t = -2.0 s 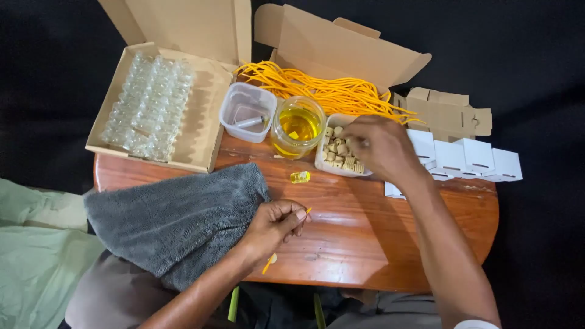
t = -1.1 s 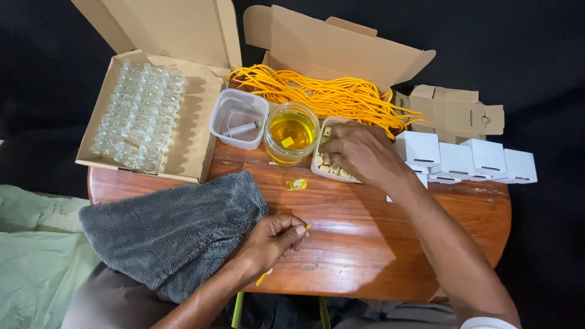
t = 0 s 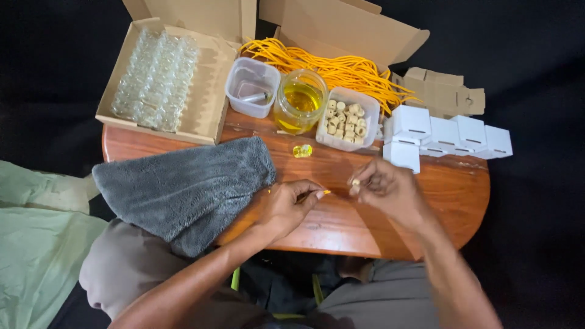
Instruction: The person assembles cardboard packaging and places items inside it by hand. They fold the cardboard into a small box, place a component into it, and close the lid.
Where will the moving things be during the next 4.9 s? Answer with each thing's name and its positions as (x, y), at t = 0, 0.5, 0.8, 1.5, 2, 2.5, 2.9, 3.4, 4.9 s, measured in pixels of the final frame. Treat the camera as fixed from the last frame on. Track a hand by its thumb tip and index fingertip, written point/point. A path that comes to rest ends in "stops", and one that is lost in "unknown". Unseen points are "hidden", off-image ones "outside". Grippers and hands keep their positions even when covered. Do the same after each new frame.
orange cord: (325, 192) (330, 195) (316, 200) (331, 200) (331, 204) (334, 205) (362, 200) (383, 183) (355, 206)
small wooden bead: (356, 184) (340, 196) (338, 197) (340, 197) (335, 205) (332, 206) hidden hidden (340, 204)
left hand: (322, 194)/(325, 193) (325, 199)/(331, 196) (325, 200)/(331, 196) (326, 202)/(331, 200) (328, 205)/(334, 204) (335, 211)/(338, 204) (323, 213)/(328, 208) (327, 197)/(324, 201) (335, 208)/(336, 193)
right hand: (358, 197)/(360, 181) (342, 201)/(343, 192) (340, 202)/(341, 192) (341, 202)/(343, 193) (332, 208)/(336, 203) (341, 205)/(336, 207) (403, 188)/(401, 195) (448, 170)/(446, 173) (342, 205)/(338, 202)

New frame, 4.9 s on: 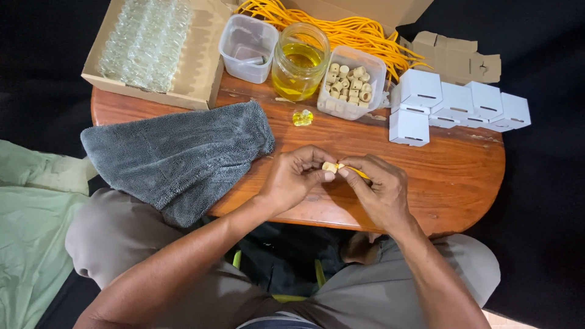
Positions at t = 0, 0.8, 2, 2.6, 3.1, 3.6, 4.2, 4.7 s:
orange cord: (356, 171) (348, 172) (353, 176) (350, 180) (354, 174) (358, 179) (349, 172) (345, 177)
wooden bottle cap: (328, 167) (328, 170) (328, 171) (324, 169) (331, 170) (340, 166) (340, 167) (336, 172)
small glass bottle of yellow liquid: (303, 118) (303, 118) (303, 118) (303, 118) (303, 118) (302, 117) (320, 170) (322, 175)
left hand: (335, 175)/(336, 159) (327, 163)/(331, 165) (331, 176)/(335, 169) (327, 173)/(328, 167) (318, 150)/(309, 126) (309, 123)/(301, 110) (329, 176)/(328, 162) (330, 180)/(333, 166)
right hand: (341, 167)/(337, 164) (339, 168)/(337, 166) (342, 177)/(336, 172) (337, 174)/(330, 172) (330, 173)/(330, 165) (340, 171)/(336, 155) stops

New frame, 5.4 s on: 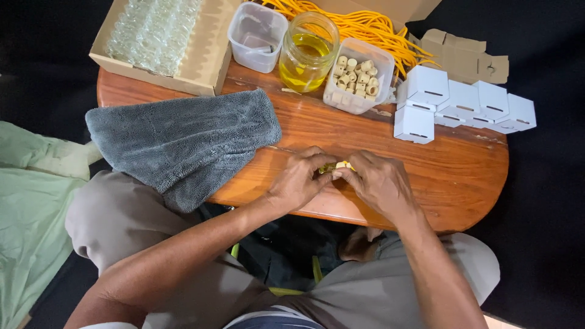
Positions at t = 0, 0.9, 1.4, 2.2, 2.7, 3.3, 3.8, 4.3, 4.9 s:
orange cord: (350, 166) (349, 165) (348, 164) (346, 164) (369, 165) (363, 176) (349, 171) (344, 164) (347, 161)
small glass bottle of yellow liquid: (327, 168) (327, 168) (327, 168) (327, 170) (324, 164) (329, 172) (328, 179) (328, 185) hidden
left hand: (332, 174)/(338, 160) (331, 173)/(337, 160) (333, 175)/(336, 163) (336, 175)/(338, 160) (343, 172)/(343, 149) (347, 175)/(344, 162) (342, 173)/(346, 166) (334, 170)/(339, 162) (335, 165)/(342, 159)
right hand: (340, 171)/(349, 167) (332, 178)/(338, 159) (341, 172)/(339, 168) (338, 168)/(339, 163) (352, 158)/(348, 156) (346, 167)/(344, 162) (359, 164)/(358, 152) (358, 159)/(353, 149) (363, 150)/(357, 153)

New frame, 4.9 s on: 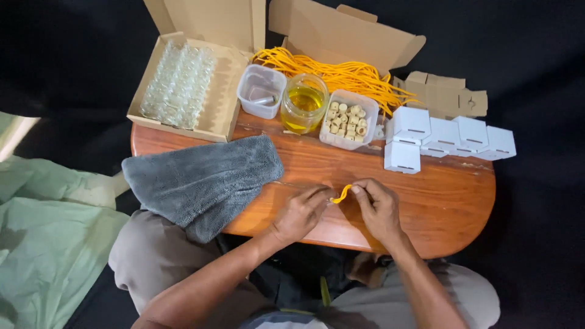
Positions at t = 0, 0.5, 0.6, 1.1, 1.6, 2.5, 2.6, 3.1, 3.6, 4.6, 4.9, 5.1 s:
orange cord: (343, 194) (360, 167) (362, 169) (350, 170) (355, 165) (350, 163) stops
brown and white cardboard box blank: (441, 97) (441, 97) (441, 97) (441, 97) (441, 97) (441, 99) (440, 101) (437, 103) (437, 102) (483, 115) (409, 177) (374, 196)
left hand: (331, 200)/(337, 194) (317, 169)/(316, 165) (318, 168)/(317, 165) (317, 171)/(320, 162) (317, 173)/(321, 157) (315, 167)/(318, 144) (318, 171)/(315, 142) (319, 172)/(315, 144) (336, 183)/(334, 176) (454, 128)/(429, 89) (386, 176)/(379, 164) (344, 183)/(346, 185)
right hand: (355, 185)/(350, 187) (399, 168)/(400, 178) (403, 168)/(404, 180) (367, 172)/(368, 157) (339, 168)/(340, 153) (470, 110)/(481, 105) (469, 110)/(484, 108) (470, 109)/(483, 105) (476, 108)/(480, 105) (561, 100)/(560, 92) (463, 147)/(464, 135) (413, 174)/(417, 157)

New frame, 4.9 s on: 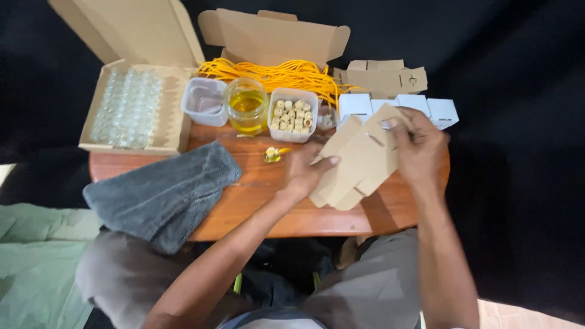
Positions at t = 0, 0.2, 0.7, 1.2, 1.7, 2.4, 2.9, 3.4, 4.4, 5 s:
brown and white cardboard box blank: (359, 157) (332, 183) (289, 193) (281, 195) (276, 207) (290, 209) (285, 220) (287, 222) (288, 222) (295, 219)
left hand: (337, 159)/(330, 148) (301, 172)/(304, 173) (263, 190)/(257, 180) (254, 183)/(261, 174) (264, 190)/(263, 177) (276, 189)/(275, 183) (280, 195)/(287, 197) (284, 196)/(281, 174) (284, 192)/(283, 179) (279, 191)/(285, 179)
right hand: (395, 121)/(393, 109) (357, 152)/(360, 136) (323, 183)/(323, 172) (314, 183)/(315, 172) (311, 185)/(307, 175) (327, 175)/(317, 165) (289, 199)/(312, 164) (298, 192)/(296, 177) (300, 188)/(297, 166) (317, 181)/(307, 177)

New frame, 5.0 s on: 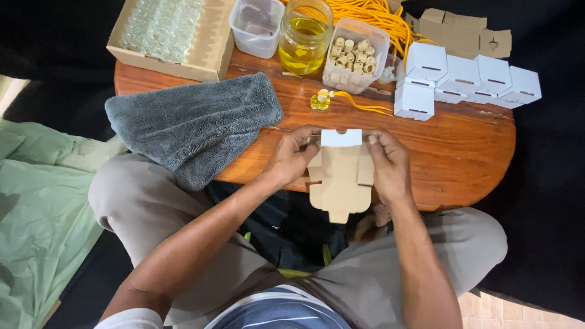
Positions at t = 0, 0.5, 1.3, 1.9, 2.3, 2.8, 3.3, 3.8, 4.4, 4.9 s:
brown and white cardboard box blank: (341, 175) (337, 159) (338, 149) (336, 155) (337, 172) (328, 153) (329, 155) (327, 167) (332, 176) (334, 169)
left hand: (321, 143)/(331, 130) (315, 139)/(312, 139) (315, 157)/(327, 141) (318, 208)/(326, 146) (304, 166)/(315, 156) (325, 163)/(327, 135) (315, 172)/(316, 135) (305, 214)/(315, 151) (293, 143)/(297, 112) (312, 144)/(319, 144)
right hand: (370, 136)/(359, 130) (355, 148)/(358, 122) (324, 158)/(330, 132) (332, 214)/(346, 147) (370, 195)/(365, 185) (329, 150)/(352, 126) (339, 210)/(356, 147) (308, 218)/(322, 157) (374, 187)/(362, 175) (346, 167)/(352, 139)

